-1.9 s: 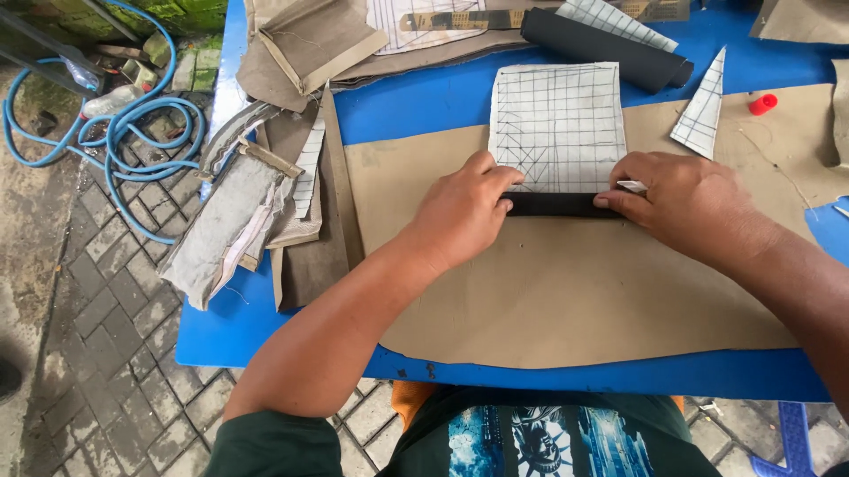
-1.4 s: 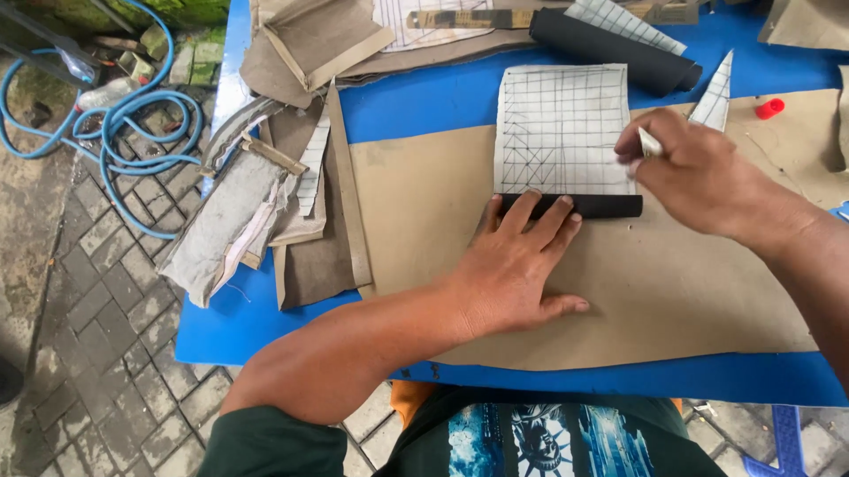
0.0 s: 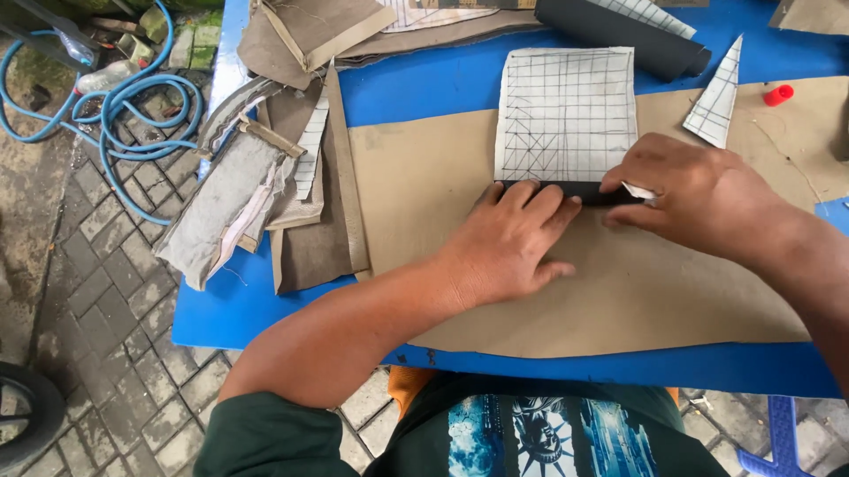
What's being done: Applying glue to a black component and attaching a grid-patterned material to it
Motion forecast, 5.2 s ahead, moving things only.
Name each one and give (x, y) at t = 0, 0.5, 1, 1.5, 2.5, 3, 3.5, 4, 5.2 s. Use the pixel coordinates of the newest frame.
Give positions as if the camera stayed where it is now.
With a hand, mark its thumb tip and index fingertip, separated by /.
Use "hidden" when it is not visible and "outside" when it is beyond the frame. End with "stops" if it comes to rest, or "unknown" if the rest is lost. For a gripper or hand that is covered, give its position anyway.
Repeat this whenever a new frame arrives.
black sheet with white grid-patterned backing: (566, 130) (567, 138) (564, 123) (570, 134) (576, 89) (567, 131) (561, 139) (560, 135) (559, 127)
small white glue tube: (638, 191) (634, 172) (580, 209) (585, 296) (535, 128) (661, 148) (618, 177) (614, 162) (538, 171)
left hand: (570, 271)/(573, 198) (510, 182)/(530, 164) (564, 254)/(569, 214) (561, 249)/(580, 187) (567, 272)/(558, 186) (550, 237)/(558, 176) (522, 194)/(543, 176) (533, 184)/(536, 170) (586, 298)/(560, 215)
right hand: (611, 217)/(610, 186) (610, 183)/(620, 178) (567, 204)/(570, 183) (564, 307)/(580, 321) (507, 140)/(508, 135) (631, 163)/(631, 167) (610, 193)/(603, 189) (607, 171)/(603, 159) (538, 180)/(519, 160)

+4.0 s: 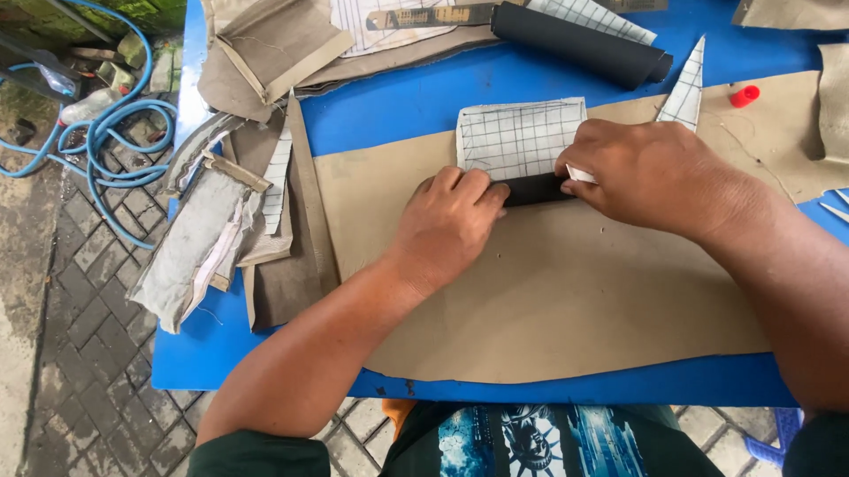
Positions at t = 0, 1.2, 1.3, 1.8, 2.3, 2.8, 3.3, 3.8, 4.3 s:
black sheet with white grid-patterned backing: (523, 151) (519, 145) (520, 145) (531, 173) (543, 162) (530, 170) (524, 201) (479, 204) (541, 198)
small white glue tube: (580, 174) (500, 192) (496, 196) (635, 159) (589, 160) (582, 178) (562, 162) (504, 192) (600, 165)
left hand: (499, 202)/(500, 188) (559, 315)/(527, 232) (561, 315)/(528, 231) (513, 233)/(531, 204) (513, 200)/(522, 159) (496, 211)/(521, 189) (524, 283)/(536, 224) (549, 320)/(531, 227) (502, 227)/(527, 208)
right hand: (573, 183)/(569, 170) (500, 200)/(481, 181) (497, 203)/(477, 186) (626, 172)/(613, 175) (564, 184)/(559, 167) (575, 202)/(562, 184) (542, 180)/(530, 168) (495, 206)/(484, 187) (606, 184)/(588, 194)

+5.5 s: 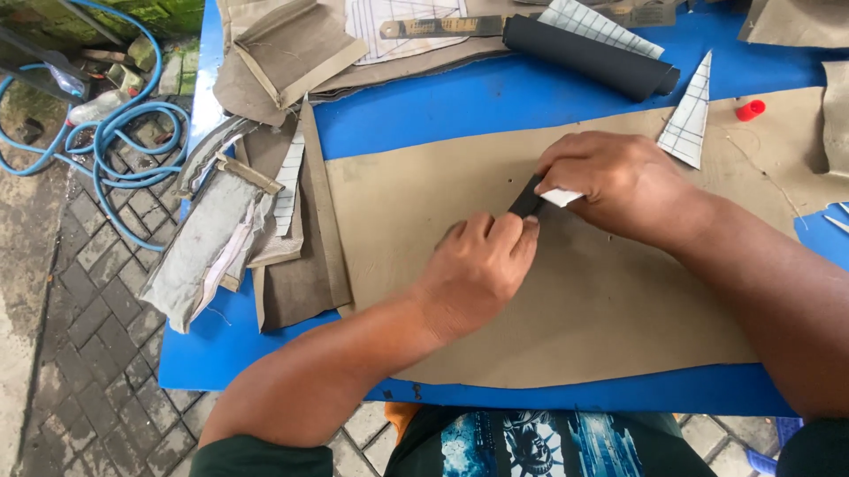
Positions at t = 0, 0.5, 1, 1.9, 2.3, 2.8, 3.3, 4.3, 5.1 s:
black sheet with white grid-patterned backing: (527, 201) (537, 190) (532, 194) (526, 217) (517, 220) (540, 200) (543, 195) (517, 210) (530, 215)
small white glue tube: (561, 196) (620, 138) (585, 158) (592, 182) (560, 267) (604, 152) (618, 133) (575, 242) (606, 121)
left hand: (507, 231)/(529, 219) (515, 234)/(541, 198) (519, 236)/(537, 198) (528, 244)/(546, 158) (520, 244)/(545, 188) (531, 257)/(550, 225) (525, 236)/(535, 179) (475, 152)/(487, 113) (530, 333)/(538, 334)
right hand: (580, 179)/(545, 189) (609, 103)/(599, 142) (556, 179)/(556, 170) (567, 186)/(568, 178) (549, 262)/(538, 259) (568, 173)/(573, 166) (595, 149)/(580, 153) (559, 279)/(542, 231) (586, 129)/(589, 115)

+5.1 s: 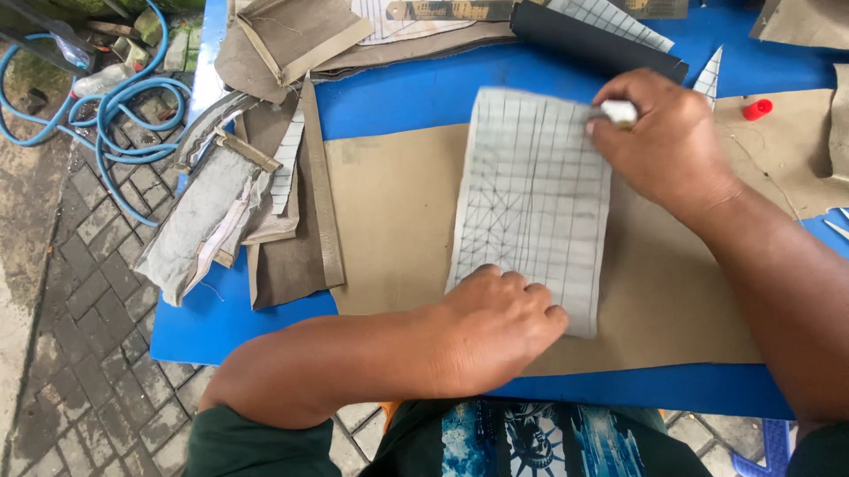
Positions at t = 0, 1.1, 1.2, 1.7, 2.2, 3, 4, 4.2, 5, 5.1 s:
black sheet with white grid-patterned backing: (533, 205) (512, 155) (513, 153) (515, 156) (516, 151) (515, 156) (510, 143) (512, 142) (520, 151) (521, 152)
small white glue tube: (617, 113) (562, 194) (552, 194) (564, 186) (508, 249) (577, 210) (586, 180) (583, 183) (577, 230) (578, 229)
left hand: (527, 325)/(535, 326) (474, 259)/(502, 195) (472, 259)/(505, 197) (467, 255)/(499, 190) (464, 253)/(495, 195) (469, 268)/(500, 185) (479, 211)/(488, 212) (481, 217)/(486, 213) (522, 304)/(523, 225) (532, 323)/(521, 231)
right hand: (595, 121)/(599, 106) (535, 213)/(527, 207) (528, 206)/(509, 199) (538, 210)/(536, 205) (496, 273)/(484, 248) (567, 239)/(563, 236) (578, 203)/(571, 184) (573, 203)/(567, 198) (586, 237)/(573, 227) (588, 238)/(573, 230)

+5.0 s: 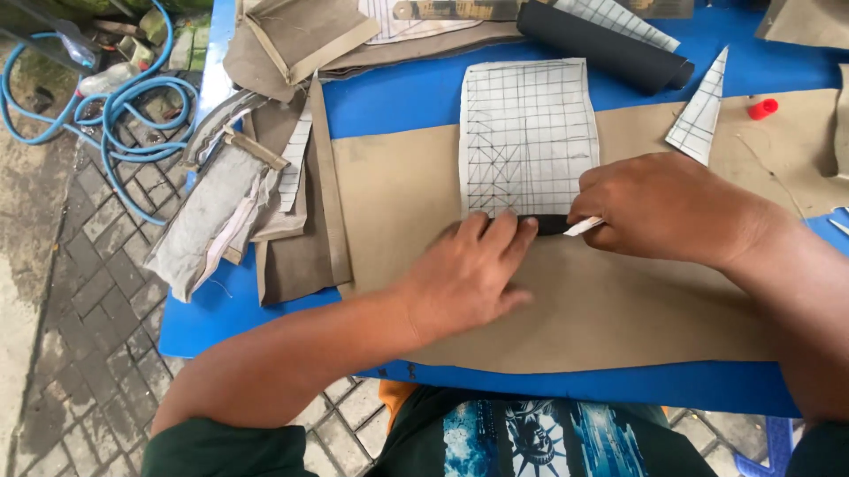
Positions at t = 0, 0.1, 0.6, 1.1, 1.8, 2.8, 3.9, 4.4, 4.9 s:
small white glue tube: (584, 227) (585, 226) (537, 180) (523, 198) (592, 219) (578, 209) (526, 203) (504, 207) (604, 194)
left hand: (529, 301)/(531, 222) (539, 319)/(528, 228) (541, 351)/(525, 245) (538, 349)/(541, 249) (554, 321)/(545, 224) (472, 198)/(484, 210) (546, 344)/(540, 235) (547, 345)/(538, 238) (526, 277)/(540, 225)
right hand: (593, 234)/(580, 224) (596, 234)/(580, 227) (530, 193)/(535, 163) (524, 204)/(506, 192) (583, 237)/(592, 228) (591, 202)/(585, 203) (521, 221)/(504, 196) (511, 210)/(491, 199) (610, 203)/(599, 178)

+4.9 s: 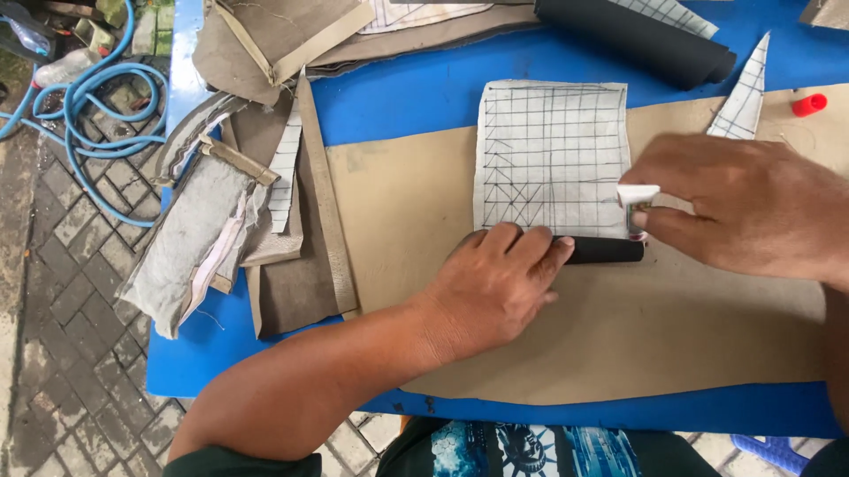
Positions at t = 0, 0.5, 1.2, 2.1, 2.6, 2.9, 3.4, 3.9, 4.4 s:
black sheet with white grid-patterned backing: (554, 172) (556, 158) (553, 190) (551, 174) (556, 195) (552, 191) (550, 177) (547, 154) (556, 177)
small white glue tube: (635, 205) (607, 204) (601, 259) (535, 230) (642, 195) (619, 229) (608, 180) (532, 200) (603, 182)
left hand: (548, 296)/(565, 243) (531, 202)/(548, 180) (569, 333)/(563, 249) (572, 381)/(563, 274) (575, 344)/(571, 247) (555, 302)/(568, 245) (564, 316)/(557, 237) (578, 349)/(553, 238) (573, 336)/(561, 245)
right hand: (643, 216)/(630, 188) (600, 224)/(591, 201) (608, 261)/(584, 253) (528, 239)/(511, 222) (643, 219)/(630, 199) (615, 264)/(604, 234) (609, 210)/(609, 173) (535, 207)/(519, 189) (600, 199)/(584, 186)

